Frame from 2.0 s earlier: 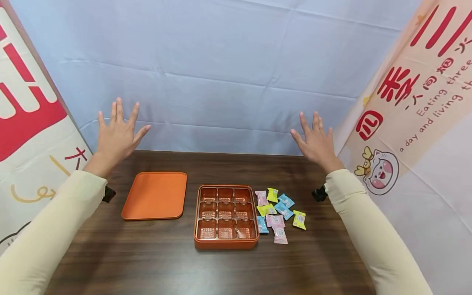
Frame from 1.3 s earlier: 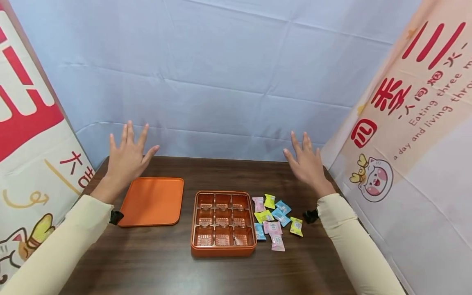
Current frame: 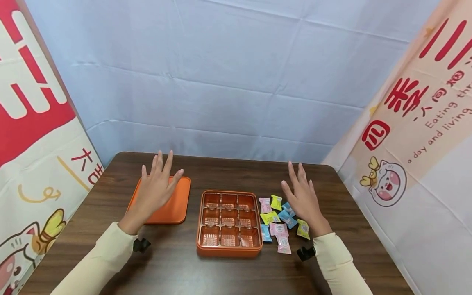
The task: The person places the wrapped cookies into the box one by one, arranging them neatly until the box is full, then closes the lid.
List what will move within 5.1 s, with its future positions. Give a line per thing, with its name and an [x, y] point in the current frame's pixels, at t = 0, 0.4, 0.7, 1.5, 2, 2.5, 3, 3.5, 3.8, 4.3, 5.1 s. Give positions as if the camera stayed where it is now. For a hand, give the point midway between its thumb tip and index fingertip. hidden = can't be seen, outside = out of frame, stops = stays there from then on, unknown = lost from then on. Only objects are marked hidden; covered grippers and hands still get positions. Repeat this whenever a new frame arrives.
left hand: [183, 161] [187, 170] [195, 178] [203, 197] [209, 204] [211, 209] [210, 204] stops
right hand: [291, 173] [286, 180] [288, 185] [291, 197] [296, 207] [308, 214] [308, 220] [305, 225] [305, 226] [310, 228] [317, 226]

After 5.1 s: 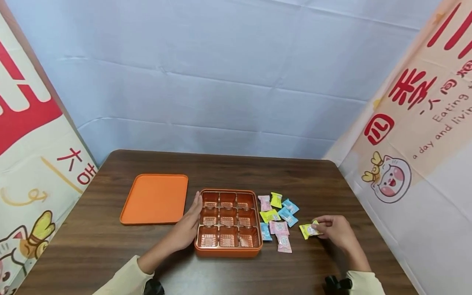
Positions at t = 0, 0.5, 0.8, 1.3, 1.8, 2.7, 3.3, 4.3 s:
yellow wrapped cookie: [310, 230] [308, 228] [306, 226] [302, 223] [295, 219] [280, 208] [271, 205] [257, 201]
right hand: [318, 224] [318, 223] [317, 222] [313, 219] [306, 214] [292, 203] [283, 201] [269, 196]

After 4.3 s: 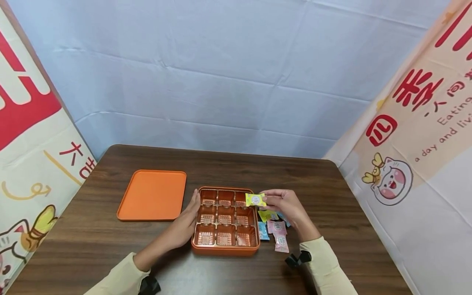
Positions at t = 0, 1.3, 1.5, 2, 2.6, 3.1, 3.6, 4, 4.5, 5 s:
yellow wrapped cookie: [255, 200] [247, 198] [246, 198] [245, 202] stops
right hand: [268, 196] [258, 193] [258, 193] [257, 193] [264, 189] [273, 189] [279, 188] [279, 191] [277, 195] [278, 197]

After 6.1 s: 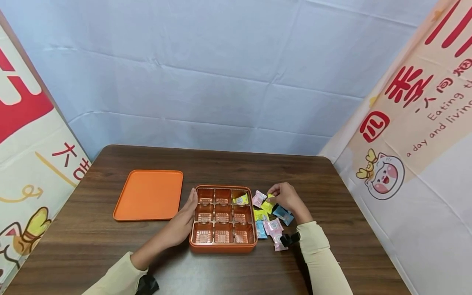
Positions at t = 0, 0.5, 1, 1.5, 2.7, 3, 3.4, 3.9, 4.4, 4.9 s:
yellow wrapped cookie: [268, 202] [268, 201] [268, 196] [264, 190] [250, 188] [247, 190] [242, 191] [236, 192] [233, 193] [229, 192]
right hand: [273, 198] [274, 195] [275, 190] [273, 185] [260, 185] [256, 186] [253, 187] [247, 188] [243, 188] [239, 188]

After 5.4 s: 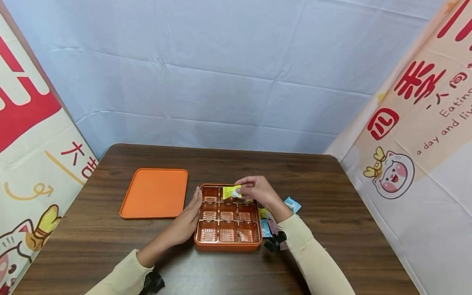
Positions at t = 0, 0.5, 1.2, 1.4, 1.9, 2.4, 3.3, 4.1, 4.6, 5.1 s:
right hand: [241, 187] [239, 188] [239, 188] [242, 187] [247, 183] [254, 178] [264, 182] [266, 187] stops

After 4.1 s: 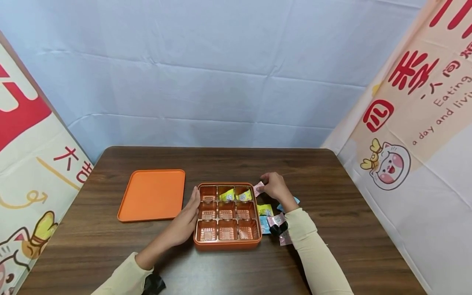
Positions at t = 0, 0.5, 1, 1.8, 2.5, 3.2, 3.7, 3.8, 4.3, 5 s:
pink wrapped cookie: [259, 188] [259, 188] [259, 188] [259, 186] [261, 183] [263, 183] [262, 187] [261, 189] [259, 194] [255, 201]
right hand: [265, 184] [263, 185] [263, 185] [266, 183] [271, 181] [273, 180] [272, 184] [271, 186] [270, 190] [265, 198]

